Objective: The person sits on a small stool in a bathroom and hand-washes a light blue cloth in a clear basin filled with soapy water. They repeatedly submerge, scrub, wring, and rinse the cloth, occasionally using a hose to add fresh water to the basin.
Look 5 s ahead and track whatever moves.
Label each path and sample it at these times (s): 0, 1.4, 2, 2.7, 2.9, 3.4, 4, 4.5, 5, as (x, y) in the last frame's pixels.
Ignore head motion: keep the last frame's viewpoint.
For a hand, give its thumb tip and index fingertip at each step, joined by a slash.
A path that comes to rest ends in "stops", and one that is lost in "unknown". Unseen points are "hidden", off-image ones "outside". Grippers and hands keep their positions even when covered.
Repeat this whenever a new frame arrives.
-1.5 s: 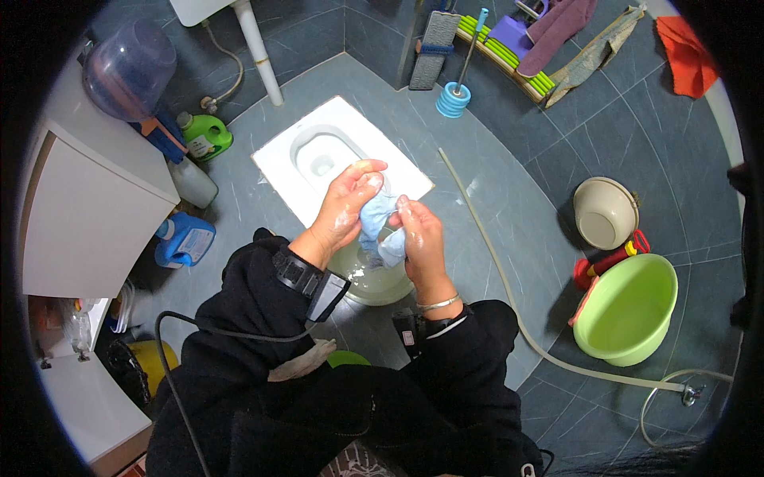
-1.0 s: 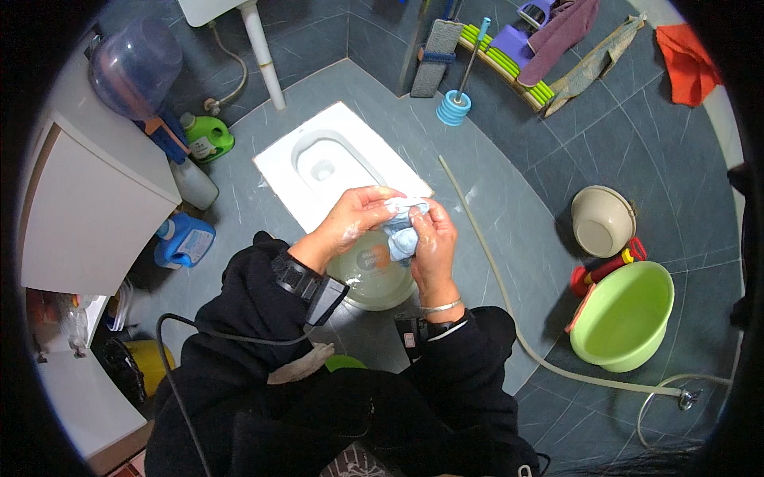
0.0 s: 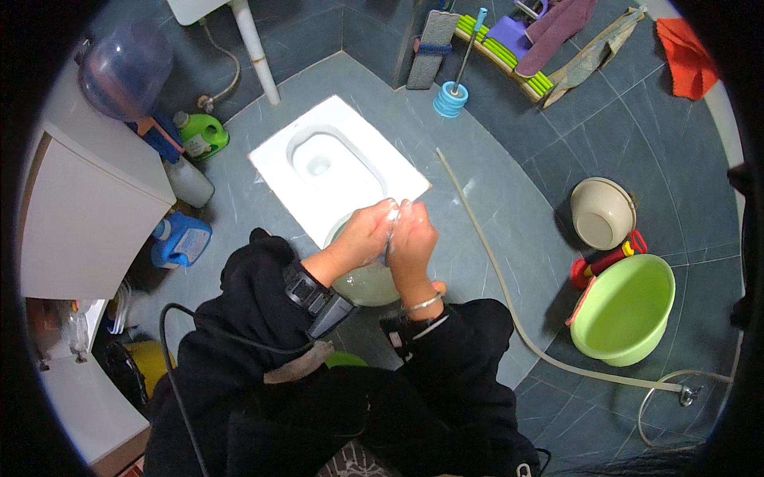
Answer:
light blue cloth: (390, 233) (395, 240) (389, 232) (395, 233) (394, 234) (397, 236) (410, 227) (394, 216) (384, 219)
left hand: (392, 219)/(396, 225) (392, 208)/(405, 197) (390, 204)/(395, 199) (395, 222)/(397, 217) (395, 223)/(397, 218) (383, 207)/(392, 206) (406, 228)/(411, 216) (391, 201)/(399, 193) (389, 195)/(399, 202)
right hand: (406, 202)/(401, 217) (417, 201)/(412, 192) (415, 201)/(407, 197) (409, 199)/(405, 216) (408, 200)/(402, 216) (435, 195)/(416, 201) (444, 195)/(431, 203) (416, 201)/(414, 192) (396, 203)/(396, 200)

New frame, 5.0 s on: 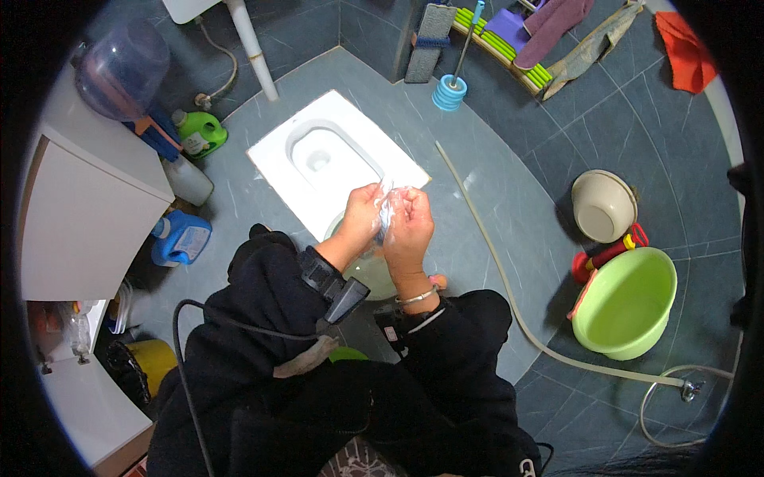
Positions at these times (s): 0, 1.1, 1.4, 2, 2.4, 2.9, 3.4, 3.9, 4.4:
light blue cloth: (383, 212) (399, 228) (388, 228) (392, 232) (387, 229) (378, 208) (405, 200) (393, 200) (399, 193)
left hand: (388, 188)/(398, 196) (399, 218)/(400, 229) (394, 210)/(399, 219) (398, 217)/(402, 223) (390, 195)/(399, 197) (351, 151)/(364, 151) (399, 209)/(406, 194) (378, 188)/(387, 174) (395, 208)/(395, 195)
right hand: (395, 196)/(395, 193) (420, 192)/(425, 191) (409, 197)/(415, 194) (417, 194)/(424, 191) (414, 193)/(408, 192) (387, 206)/(382, 197) (428, 196)/(423, 179) (414, 203)/(424, 180) (422, 195)/(419, 178)

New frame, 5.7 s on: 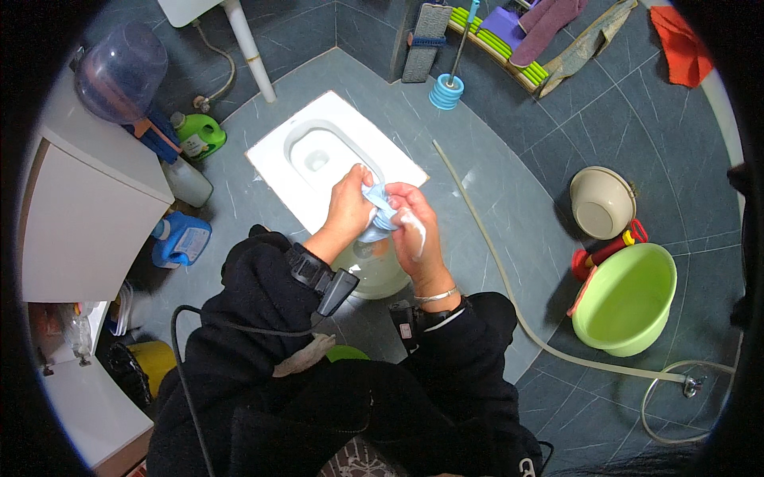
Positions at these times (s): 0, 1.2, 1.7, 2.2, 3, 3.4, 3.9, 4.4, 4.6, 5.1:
light blue cloth: (378, 212) (403, 211) (388, 203) (395, 207) (385, 197) (410, 184) (493, 200) (388, 197) (393, 195) (407, 202)
left hand: (368, 199)/(369, 176) (397, 221)/(404, 197) (383, 200)/(390, 175) (389, 201)/(396, 192) (387, 178)/(403, 182) (384, 179)/(389, 179) (362, 165)/(364, 166) (369, 161)/(394, 164) (374, 164)/(396, 168) (400, 198)/(397, 202)
right hand: (392, 211)/(394, 188) (424, 206)/(433, 194) (396, 219)/(403, 201) (410, 210)/(414, 189) (407, 200)/(415, 189) (469, 188)/(469, 182) (519, 196)/(513, 192) (397, 208)/(398, 190) (394, 210)/(396, 192) (393, 203)/(405, 202)

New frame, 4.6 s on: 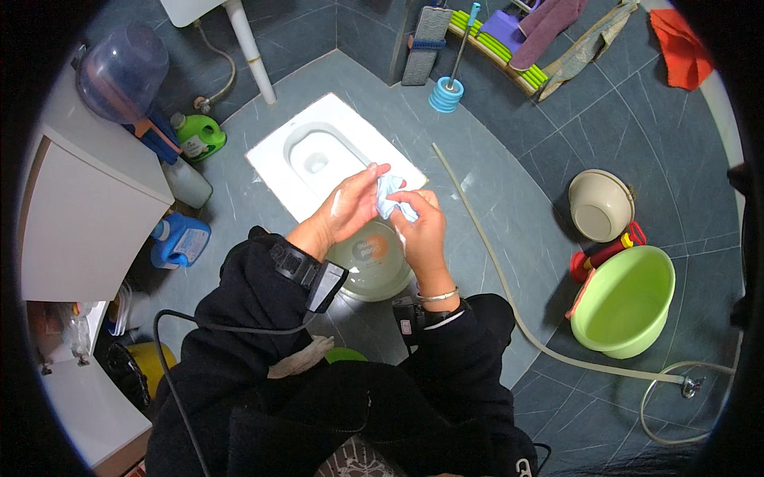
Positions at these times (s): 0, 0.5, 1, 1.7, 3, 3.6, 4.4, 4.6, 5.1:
light blue cloth: (393, 198) (407, 205) (400, 204) (398, 211) (393, 225) (396, 213) (395, 198) stops
left hand: (375, 166)/(396, 171) (400, 201)/(397, 205) (387, 191)/(387, 190) (383, 210)/(383, 179) (374, 210)/(370, 188) (387, 202)/(402, 199) (400, 208)/(410, 193) (389, 194)/(393, 192) (371, 180)/(349, 153)
right hand: (394, 213)/(396, 194) (393, 205)/(405, 205) (415, 195)/(414, 198) (406, 213)/(418, 201) (398, 211)/(405, 195) (405, 197)/(406, 197) (420, 192)/(416, 194) (432, 189)/(430, 190) (440, 185)/(432, 185)

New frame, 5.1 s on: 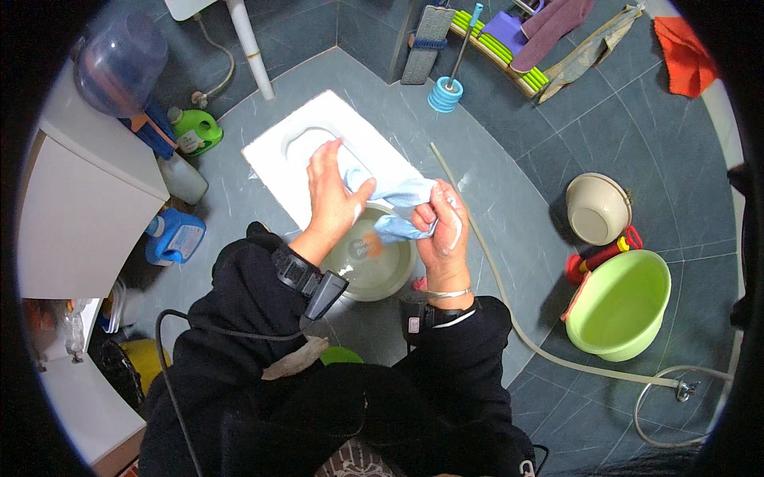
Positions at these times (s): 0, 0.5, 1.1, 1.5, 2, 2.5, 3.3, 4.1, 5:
light blue cloth: (400, 198) (401, 202) (397, 203) (382, 218) (388, 232) (379, 205) (371, 190) (373, 224) (385, 226)
left hand: (369, 179)/(348, 152) (390, 195)/(393, 201) (399, 201)/(397, 190) (388, 189)/(396, 185) (400, 203)/(403, 201) (390, 183)/(403, 204) (378, 186)/(391, 197) (374, 182)/(386, 196) (378, 195)/(391, 208)
right hand: (440, 186)/(432, 186) (438, 190)/(418, 173) (419, 197)/(421, 174) (429, 195)/(430, 182) (414, 192)/(413, 191) (383, 208)/(385, 203) (385, 196)/(390, 194) (390, 200)/(391, 196) (403, 195)/(405, 192)

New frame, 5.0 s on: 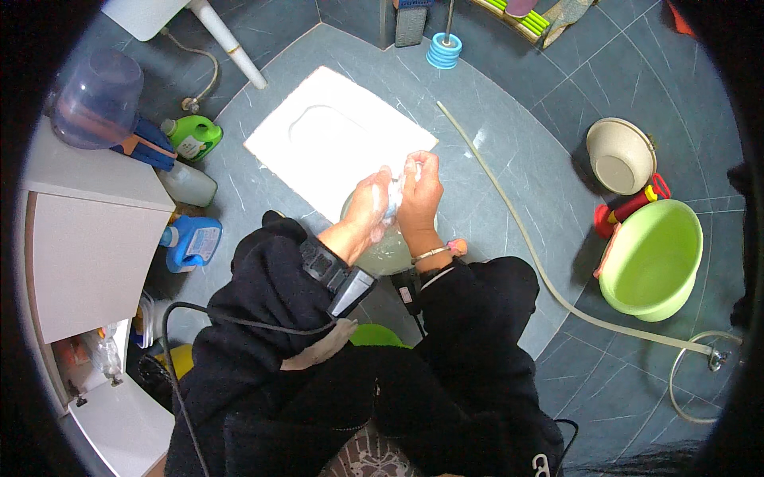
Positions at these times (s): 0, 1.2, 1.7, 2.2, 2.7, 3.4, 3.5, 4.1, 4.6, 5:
left hand: (383, 165)/(399, 177) (386, 161)/(401, 177) (392, 168)/(406, 163) (390, 167)/(405, 160) (401, 172)/(419, 175) (412, 180)/(423, 181) (414, 186)/(422, 183) (402, 175)/(409, 173) (406, 182)/(399, 176) (404, 183)/(403, 159)
right hand: (409, 161)/(411, 158) (392, 176)/(394, 165) (401, 166)/(402, 167) (389, 173)/(396, 166) (409, 167)/(403, 172) (402, 177)/(402, 178) (408, 173)/(408, 180) (395, 174)/(395, 167) (412, 168)/(405, 183) (415, 163)/(408, 161)

